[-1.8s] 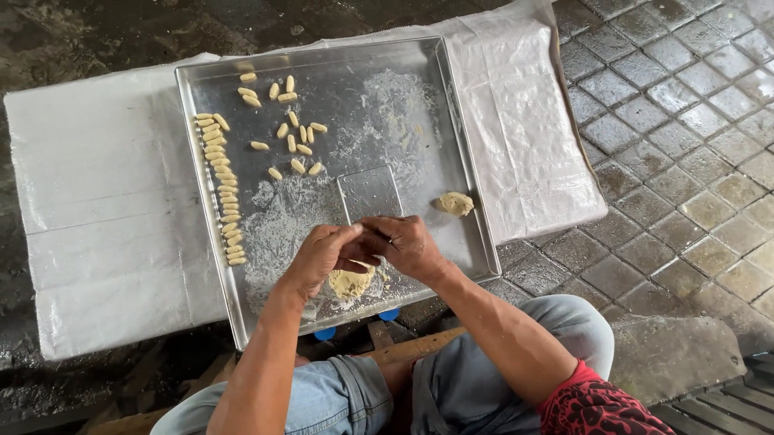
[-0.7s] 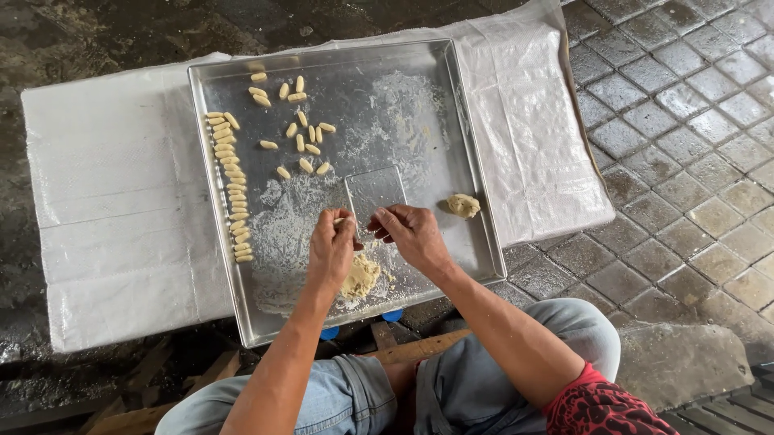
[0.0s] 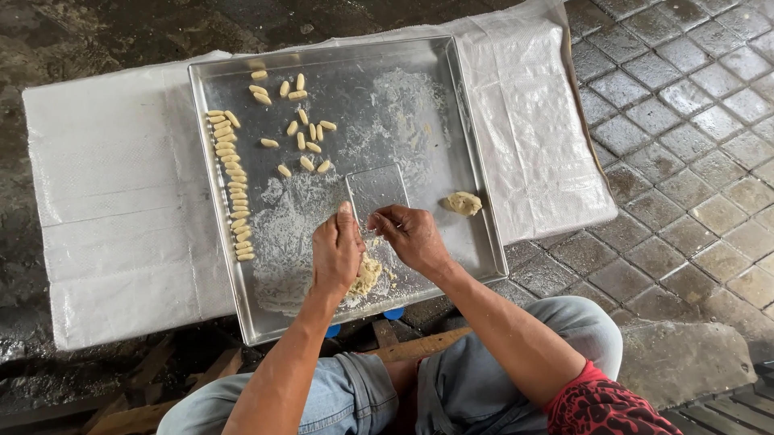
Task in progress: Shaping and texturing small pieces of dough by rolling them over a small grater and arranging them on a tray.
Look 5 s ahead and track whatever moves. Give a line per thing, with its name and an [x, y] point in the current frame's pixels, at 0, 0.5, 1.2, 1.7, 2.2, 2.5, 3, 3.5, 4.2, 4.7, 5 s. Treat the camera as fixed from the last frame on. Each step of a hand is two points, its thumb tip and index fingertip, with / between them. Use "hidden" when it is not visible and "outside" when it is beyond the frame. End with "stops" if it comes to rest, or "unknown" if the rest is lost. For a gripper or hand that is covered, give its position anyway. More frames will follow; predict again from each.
small oblong dough piece: [352, 220] [361, 219] [361, 216] [361, 214] [381, 216] hidden hidden hidden hidden hidden hidden
left hand: [343, 206]/[359, 236] [368, 220]/[380, 223] [374, 216]/[383, 214] [362, 215]/[365, 204] [380, 229]/[378, 208] [380, 225]/[379, 215] [383, 222]/[386, 205] [385, 220]/[385, 200] [383, 222]/[385, 208] [386, 220]/[386, 202] [384, 221]/[379, 210]
right hand: [373, 216]/[371, 221] [380, 216]/[369, 206] [365, 228]/[363, 208] [381, 209]/[376, 205] [378, 213]/[367, 199] [378, 215]/[363, 212] [377, 216]/[375, 217] [380, 208]/[370, 217] [377, 207]/[366, 229] [383, 206]/[375, 222] [383, 206]/[374, 226]

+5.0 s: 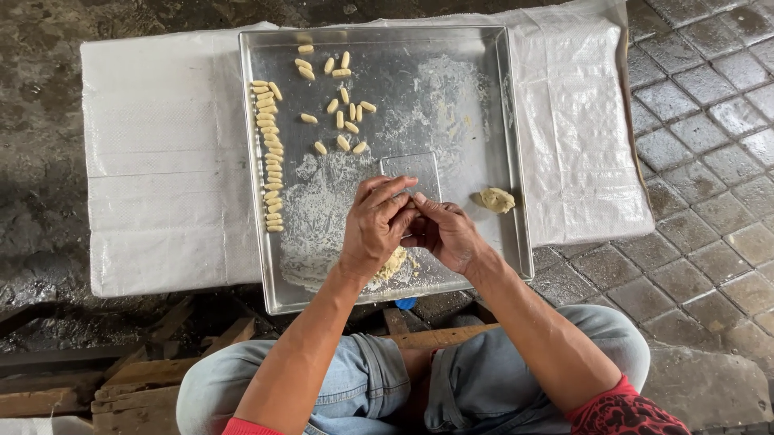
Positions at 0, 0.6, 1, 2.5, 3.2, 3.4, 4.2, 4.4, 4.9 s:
left hand: [418, 209]/[414, 197] [416, 208]/[411, 201] [419, 207]/[407, 200] [412, 202]/[415, 196] [396, 190]/[404, 188] [398, 191]/[405, 188] [407, 197]/[409, 191] [409, 198]/[416, 192] [413, 201]/[418, 201]
right hand: [419, 194]/[407, 213] [410, 200]/[404, 204] [421, 190]/[412, 191] [417, 204]/[412, 198] [414, 202]/[415, 196] [413, 200]/[415, 194] [413, 210]/[406, 203] [411, 208]/[406, 211] [415, 204]/[409, 218]

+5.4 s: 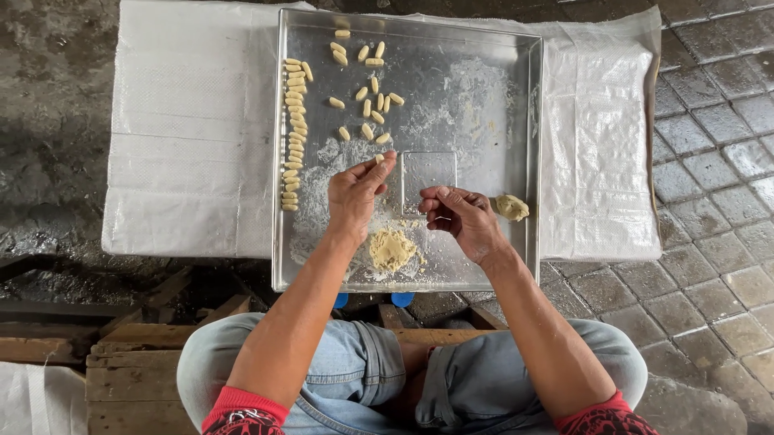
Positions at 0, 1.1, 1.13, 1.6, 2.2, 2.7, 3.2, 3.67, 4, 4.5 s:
small oblong dough piece: [380, 158] [330, 140] [331, 141] [353, 103] stops
small pinch of dough: hidden hidden hidden hidden hidden hidden [408, 236] [436, 199] [437, 184] [431, 198]
left hand: [390, 160]/[391, 159] [340, 155]/[333, 136] [341, 155]/[333, 136] [379, 222]/[375, 207] [390, 253]/[392, 236] [393, 259]/[391, 237] [399, 259]/[392, 233] [400, 255]/[394, 233] [405, 248]/[388, 229] [398, 230]/[390, 218]
right hand: [440, 187]/[425, 194] [423, 198]/[419, 202] [423, 198]/[419, 202] [417, 228]/[416, 220] [406, 250]/[407, 243] [408, 243]/[404, 234] [416, 239]/[404, 234] [438, 204]/[441, 195] [447, 197]/[446, 182] [432, 205]/[432, 194]

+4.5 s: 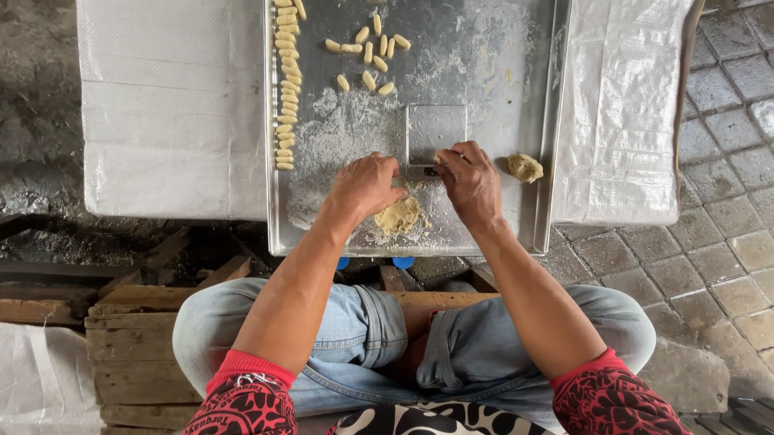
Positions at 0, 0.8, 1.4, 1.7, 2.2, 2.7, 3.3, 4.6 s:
left hand: [402, 193]/[393, 181] [444, 158]/[443, 146] [425, 158]/[427, 149] [428, 157]/[429, 148] [427, 158]/[428, 156] [428, 163]/[426, 155] [425, 155]/[422, 150] [436, 167]/[429, 130]

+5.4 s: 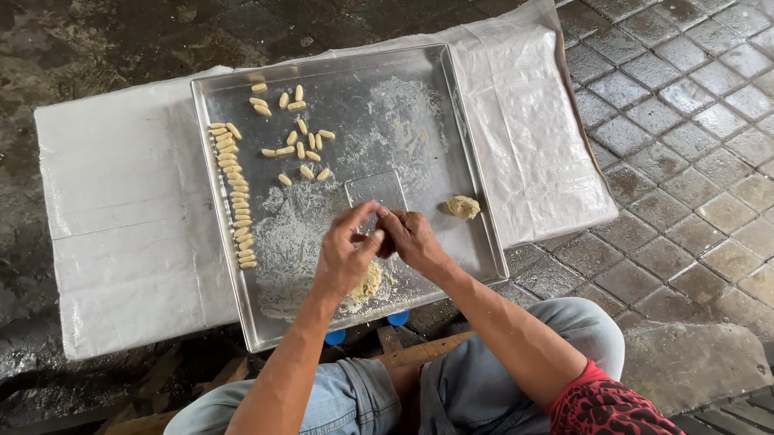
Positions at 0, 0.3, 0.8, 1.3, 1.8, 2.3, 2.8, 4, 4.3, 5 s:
left hand: [379, 231]/[376, 205] [383, 228]/[385, 220] [368, 222]/[371, 227] [372, 224]/[379, 228] [355, 212]/[363, 213] [352, 212]/[360, 210] [351, 211]/[359, 208] [351, 212]/[360, 209] [355, 212]/[362, 210] [385, 228]/[377, 215]
right hand: [379, 208]/[378, 242] [380, 209]/[369, 239] [373, 229]/[364, 212] [364, 239]/[361, 219] [381, 210]/[375, 213] [376, 214]/[375, 218] [378, 212]/[375, 215] [380, 209]/[381, 211] [382, 209]/[384, 209] [380, 216]/[370, 208]

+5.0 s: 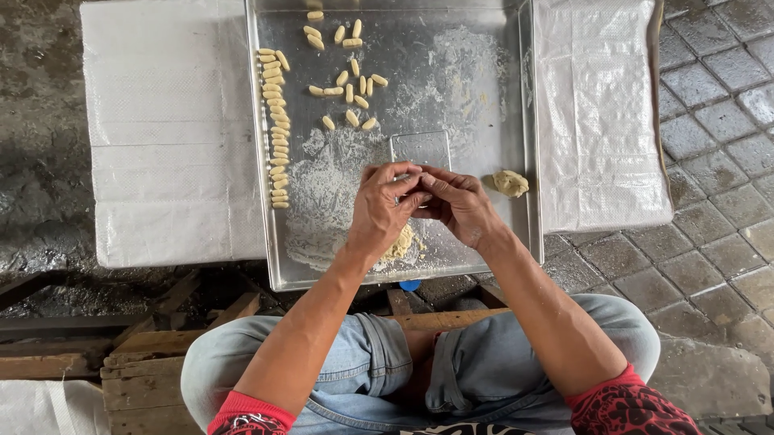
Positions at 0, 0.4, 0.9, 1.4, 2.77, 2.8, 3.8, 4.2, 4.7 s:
left hand: [431, 192]/[425, 176] [422, 188]/[423, 188] [426, 199]/[428, 185] [418, 204]/[424, 186] [426, 179]/[431, 166] [427, 181]/[431, 167] [425, 181]/[425, 174] [435, 190]/[432, 178] [425, 187]/[422, 176]
right hand: [427, 178]/[416, 169] [424, 178]/[413, 189] [425, 187]/[419, 199] [418, 185]/[406, 201] [423, 177]/[414, 180] [424, 177]/[415, 181] [428, 177]/[421, 186] [432, 173]/[427, 186] [425, 181]/[419, 188]

